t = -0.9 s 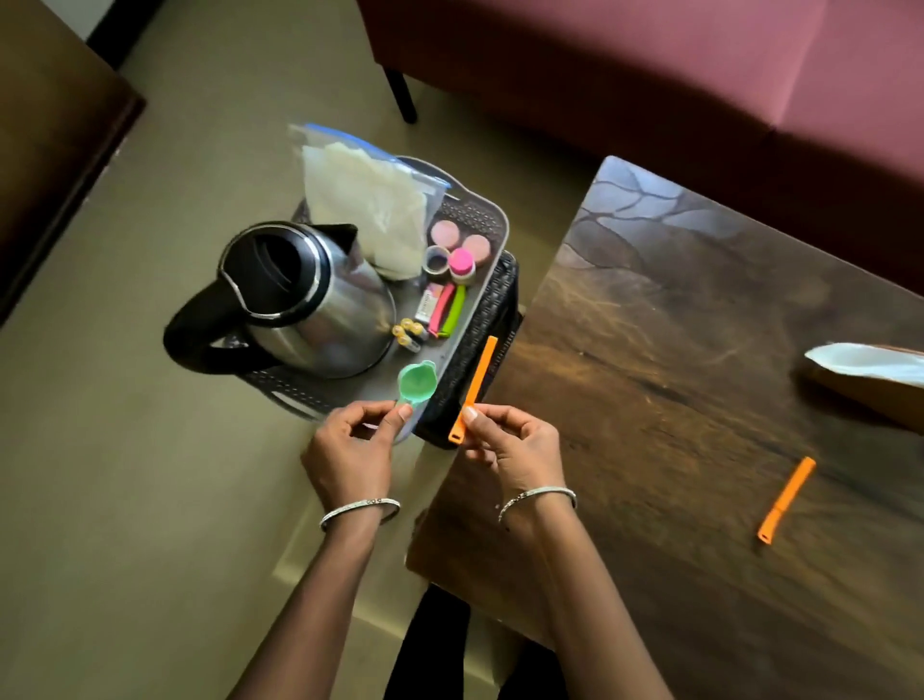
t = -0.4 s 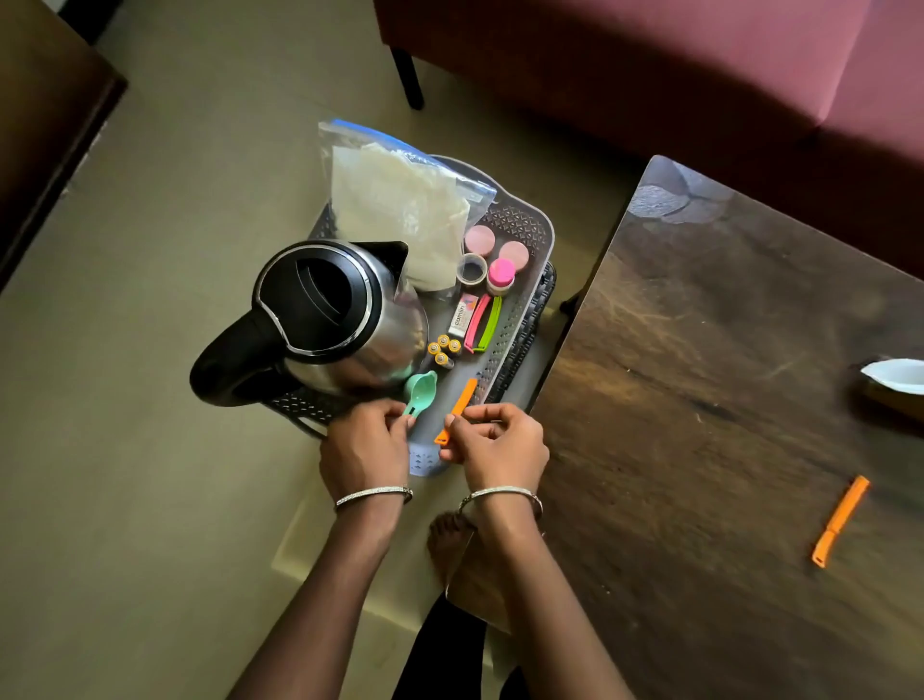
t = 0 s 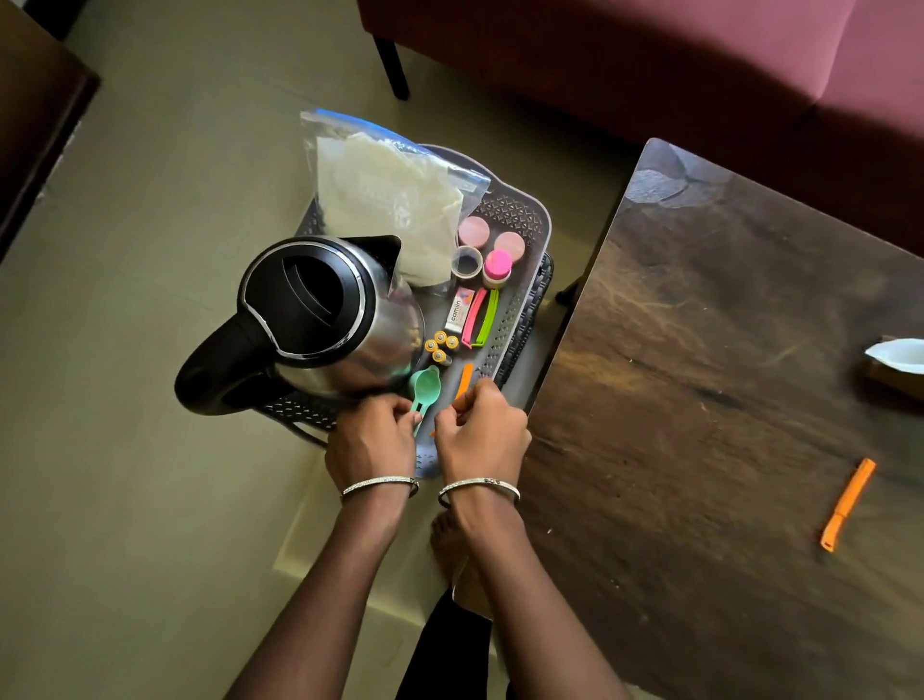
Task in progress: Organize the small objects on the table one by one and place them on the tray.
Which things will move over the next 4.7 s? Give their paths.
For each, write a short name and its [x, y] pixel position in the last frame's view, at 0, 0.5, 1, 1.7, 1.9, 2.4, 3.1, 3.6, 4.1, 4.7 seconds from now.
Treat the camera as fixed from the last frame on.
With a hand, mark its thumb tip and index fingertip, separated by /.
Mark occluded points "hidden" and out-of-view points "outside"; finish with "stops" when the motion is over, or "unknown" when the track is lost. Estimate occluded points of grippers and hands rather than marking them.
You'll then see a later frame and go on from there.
orange bag clip: [459, 395] [452, 406] [452, 430] stops
orange bag clip: [847, 504] [847, 504] [847, 504] [847, 504] [847, 504] [851, 503] [858, 531] [707, 515] [490, 435] [457, 412]
left hand: [416, 408]/[409, 400] [408, 411]/[408, 399] [433, 422]/[437, 419] [705, 525]/[723, 523] [808, 558]/[828, 560] [863, 544]/[841, 533] [853, 571]/[850, 567] [662, 558]/[677, 547] [437, 487]/[443, 481] [401, 438]/[410, 429]
right hand: [453, 407]/[461, 404] [445, 407]/[457, 408] [496, 419]/[508, 432] [755, 524]/[760, 537] [880, 565]/[887, 579] outside [903, 532]/[892, 524] [744, 495]/[748, 494] [532, 402]/[532, 400] [463, 364]/[480, 351]

